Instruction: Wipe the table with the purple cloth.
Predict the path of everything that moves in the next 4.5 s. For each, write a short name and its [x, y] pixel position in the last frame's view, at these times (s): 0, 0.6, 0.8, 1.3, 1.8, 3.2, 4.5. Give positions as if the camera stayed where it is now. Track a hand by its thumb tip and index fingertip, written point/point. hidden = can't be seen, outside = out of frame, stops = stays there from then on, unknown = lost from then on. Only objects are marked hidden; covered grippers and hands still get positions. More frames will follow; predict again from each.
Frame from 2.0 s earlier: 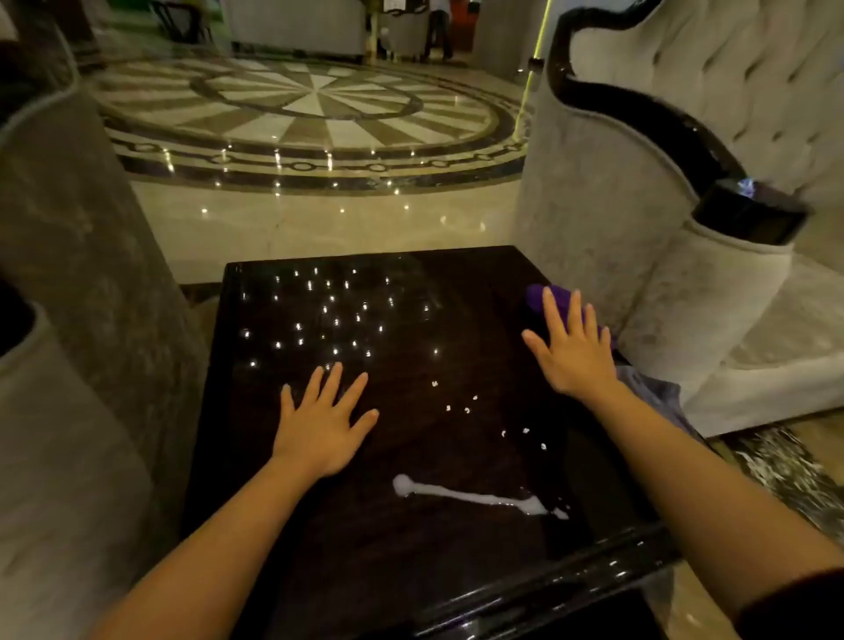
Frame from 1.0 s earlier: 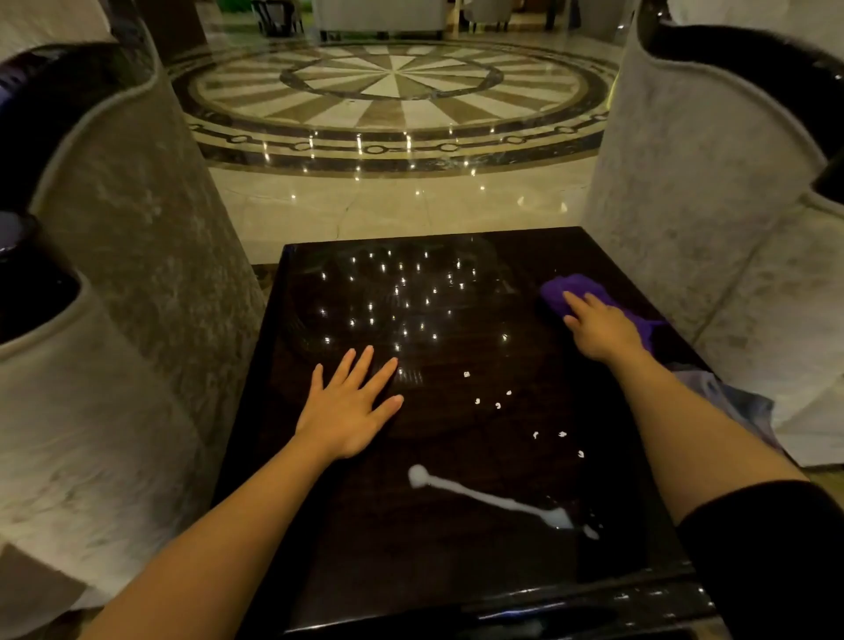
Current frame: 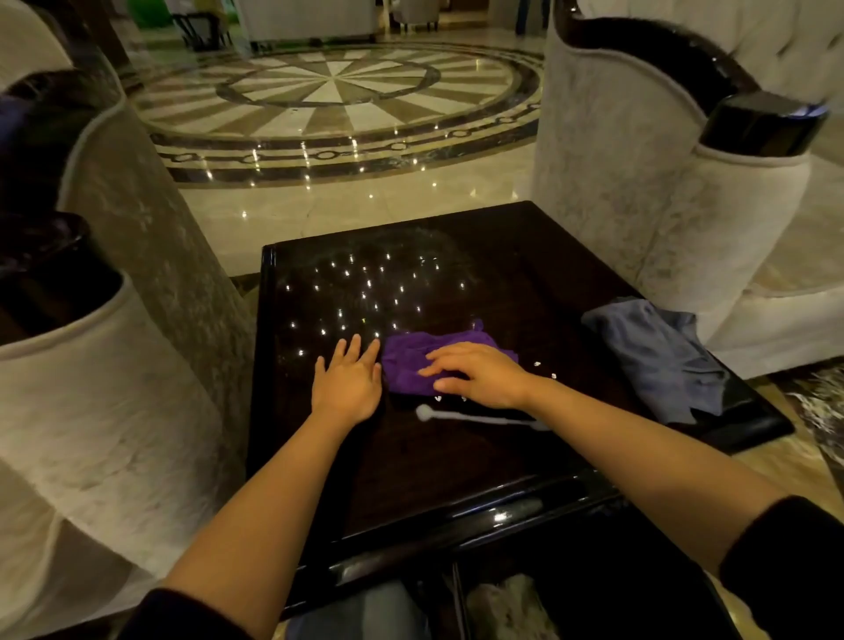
purple cloth: [442, 362] [488, 419] [512, 434] [568, 494] [582, 363] [595, 475] [587, 463]
left hand: [376, 361]/[371, 334] [383, 374]/[373, 345] [386, 375]/[375, 346] [413, 388]/[399, 353] [410, 387]/[396, 353] [424, 390]/[411, 355] [412, 388]/[398, 354]
right hand: [432, 383]/[419, 367] [494, 439]/[475, 428] [514, 457]/[485, 407] [566, 501]/[543, 477] [599, 349]/[575, 325] [600, 484]/[575, 444] [575, 503]/[578, 421]

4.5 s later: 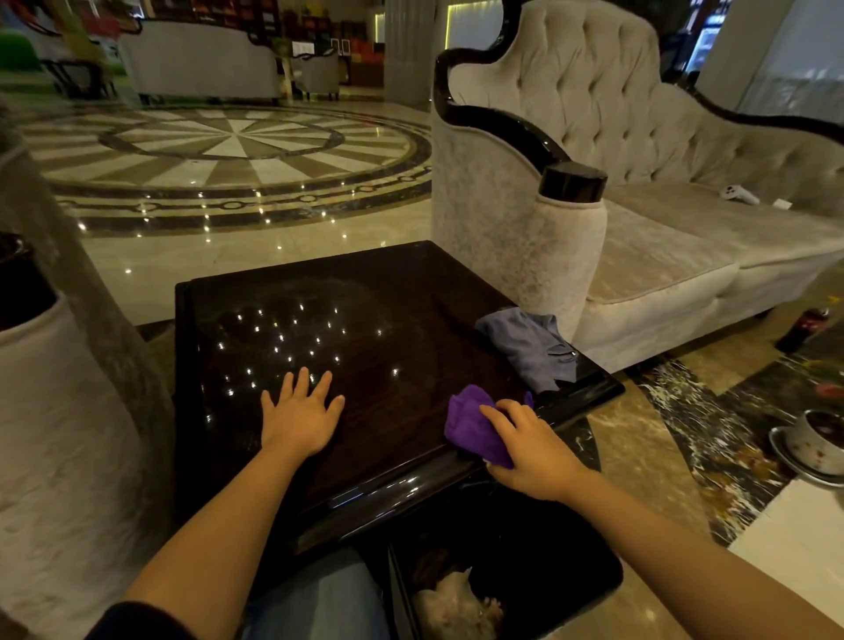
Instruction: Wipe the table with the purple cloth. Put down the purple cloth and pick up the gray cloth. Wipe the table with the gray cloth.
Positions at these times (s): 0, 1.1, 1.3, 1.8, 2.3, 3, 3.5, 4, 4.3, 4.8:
purple cloth: [485, 426] [488, 415] [479, 379] [463, 266] [454, 279] [460, 286] stops
gray cloth: [527, 347] [527, 347] [527, 347] [527, 347] [527, 347] [528, 348] [491, 349] [393, 348] [383, 375] [438, 448]
left hand: [339, 393]/[324, 367] [335, 359]/[322, 335] [344, 351]/[332, 327] [342, 352]/[330, 328] [344, 354]/[333, 329] [338, 349]/[328, 328] [313, 379]/[293, 351] [310, 386]/[287, 362] stops
right hand: [481, 465]/[478, 400] [487, 433]/[471, 386] [474, 376]/[464, 339] [463, 249]/[469, 234] [449, 292]/[455, 273] [487, 333]/[505, 308] [456, 331]/[461, 311] [351, 341]/[347, 317] [342, 392]/[323, 368] [416, 478]/[382, 459]

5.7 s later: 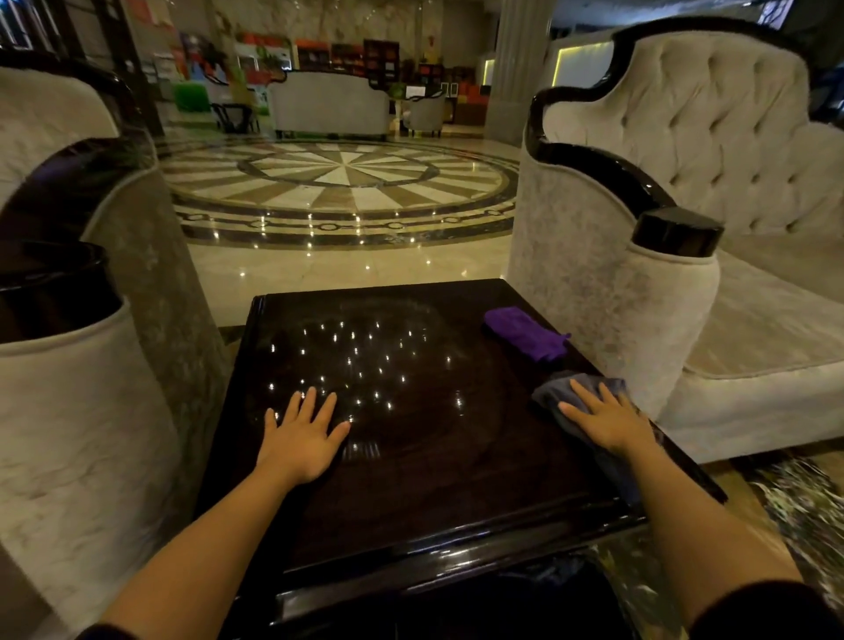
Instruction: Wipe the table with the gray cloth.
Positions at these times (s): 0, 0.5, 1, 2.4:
gray cloth: [597, 429] [539, 436] [460, 527] [595, 417]
right hand: [560, 405]/[574, 378] [500, 431]/[498, 400] [426, 550]/[404, 513] [510, 409]/[527, 378]

